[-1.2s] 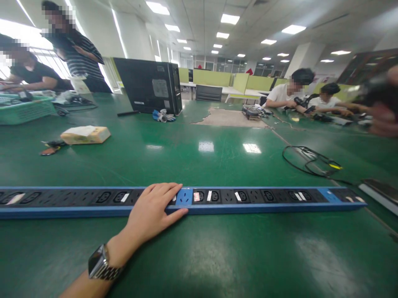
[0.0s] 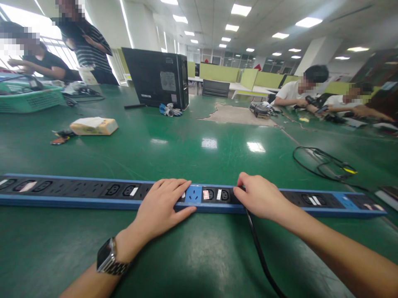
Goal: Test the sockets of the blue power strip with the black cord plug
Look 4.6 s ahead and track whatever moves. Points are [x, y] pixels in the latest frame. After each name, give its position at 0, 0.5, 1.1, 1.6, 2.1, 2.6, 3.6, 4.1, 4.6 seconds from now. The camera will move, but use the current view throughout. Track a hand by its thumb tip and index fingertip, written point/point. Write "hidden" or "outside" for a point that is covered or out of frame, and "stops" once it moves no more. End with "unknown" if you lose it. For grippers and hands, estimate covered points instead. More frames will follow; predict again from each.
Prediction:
black plug with thick power cord: [238, 197] [237, 197] [238, 196] [241, 197] [239, 166] [189, 192] [193, 194] [188, 169] hidden
left hand: [194, 207]/[192, 183] [225, 225]/[223, 219] [245, 202]/[255, 219] [247, 202]/[256, 213] [235, 174]/[245, 188] [189, 194]/[192, 215] [196, 197]/[199, 213] [191, 177]/[199, 186] unknown
right hand: [238, 187]/[240, 190] [239, 185]/[241, 190] [238, 186]/[241, 192] [246, 176]/[250, 187] [245, 181]/[250, 192] stops

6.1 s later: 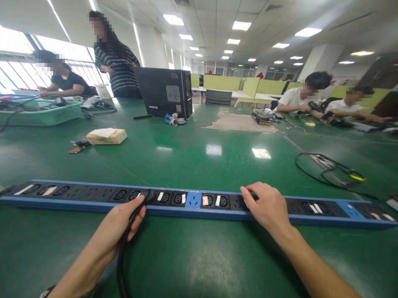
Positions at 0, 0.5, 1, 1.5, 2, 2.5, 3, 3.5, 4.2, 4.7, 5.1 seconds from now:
black plug with thick power cord: [147, 197] [146, 195] [161, 179] [191, 197] [194, 198] [194, 198] [193, 195] [255, 201] [241, 201] [237, 201] [280, 180]
left hand: [147, 196]/[144, 217] [147, 195]/[140, 218] [153, 180]/[157, 199] [190, 201]/[196, 209] [198, 200]/[199, 219] [188, 185]/[188, 188] [188, 190]/[189, 194] stops
right hand: [241, 189]/[244, 194] [231, 200]/[235, 193] [231, 198]/[234, 192] [231, 198]/[233, 191] [231, 198]/[234, 190] [212, 192]/[221, 201] [190, 190]/[198, 199] [249, 193]/[264, 203] [238, 191]/[250, 200] [236, 194]/[247, 206] [273, 176]/[275, 188]

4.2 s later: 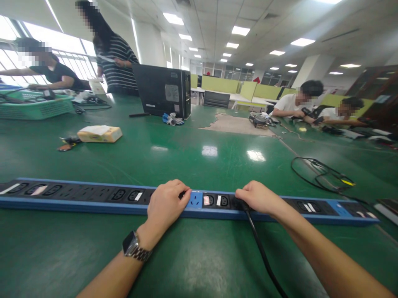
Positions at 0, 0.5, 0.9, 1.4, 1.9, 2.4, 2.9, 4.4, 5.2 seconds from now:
black plug with thick power cord: [241, 203] [237, 203] [279, 183] [298, 205] [293, 205] [328, 193] [333, 207] [347, 205] [344, 206]
right hand: [238, 193]/[250, 202] [236, 196]/[246, 208] [273, 179]/[275, 191] [294, 198]/[310, 209] [289, 200]/[300, 210] [322, 189]/[334, 202] [335, 200]/[343, 209] [344, 203]/[352, 207] [341, 204]/[348, 208]

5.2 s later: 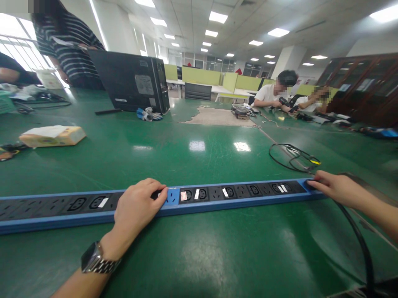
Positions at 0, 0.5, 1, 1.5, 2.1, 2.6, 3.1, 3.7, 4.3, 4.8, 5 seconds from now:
black plug with thick power cord: [312, 184] [311, 184] [311, 179] [305, 185] [304, 184] [302, 184] [302, 186] [309, 167] [269, 187] stops
right hand: [309, 183]/[314, 185] [309, 183]/[315, 185] [308, 179]/[314, 181] [303, 180]/[311, 184] [303, 180]/[310, 184] [299, 179]/[306, 183] [298, 182]/[306, 185] [307, 164]/[316, 169] [268, 179]/[276, 185] [267, 184]/[275, 188] [267, 184]/[275, 189]

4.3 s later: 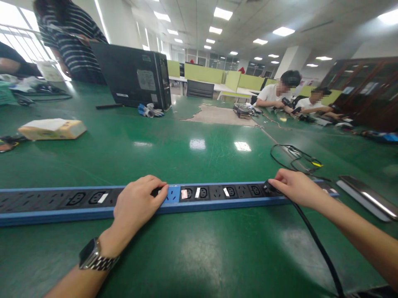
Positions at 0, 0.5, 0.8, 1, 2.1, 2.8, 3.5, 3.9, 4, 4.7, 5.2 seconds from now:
black plug with thick power cord: [271, 188] [270, 190] [270, 190] [269, 190] [219, 193] [218, 192] [167, 167] [123, 180] [149, 187] [173, 194] [173, 193]
left hand: [169, 186]/[166, 189] [168, 187]/[167, 189] [168, 187]/[167, 189] [167, 186]/[166, 189] [168, 187]/[167, 189] [168, 187]/[168, 190] [175, 171]/[174, 180] [132, 183]/[132, 175] [146, 189]/[149, 182] [173, 197]/[171, 193] [173, 196]/[172, 192]
right hand: [270, 180]/[278, 186] [268, 185]/[276, 189] [268, 185]/[276, 190] [268, 184]/[276, 191] [218, 181]/[219, 187] [218, 184]/[218, 189] [159, 156]/[164, 165] [218, 177]/[218, 179] [228, 182]/[229, 182] [227, 188]/[228, 186] [226, 187]/[226, 185]

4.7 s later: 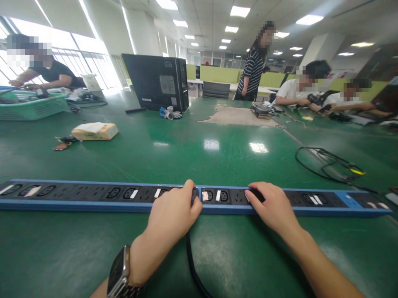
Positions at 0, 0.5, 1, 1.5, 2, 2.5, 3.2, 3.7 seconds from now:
black plug with thick power cord: [195, 194] [194, 193] [55, 125] [113, 171] [140, 191] [142, 192] [49, 165] [55, 186]
left hand: [194, 198]/[192, 193] [195, 196]/[193, 192] [81, 134]/[57, 111] unknown

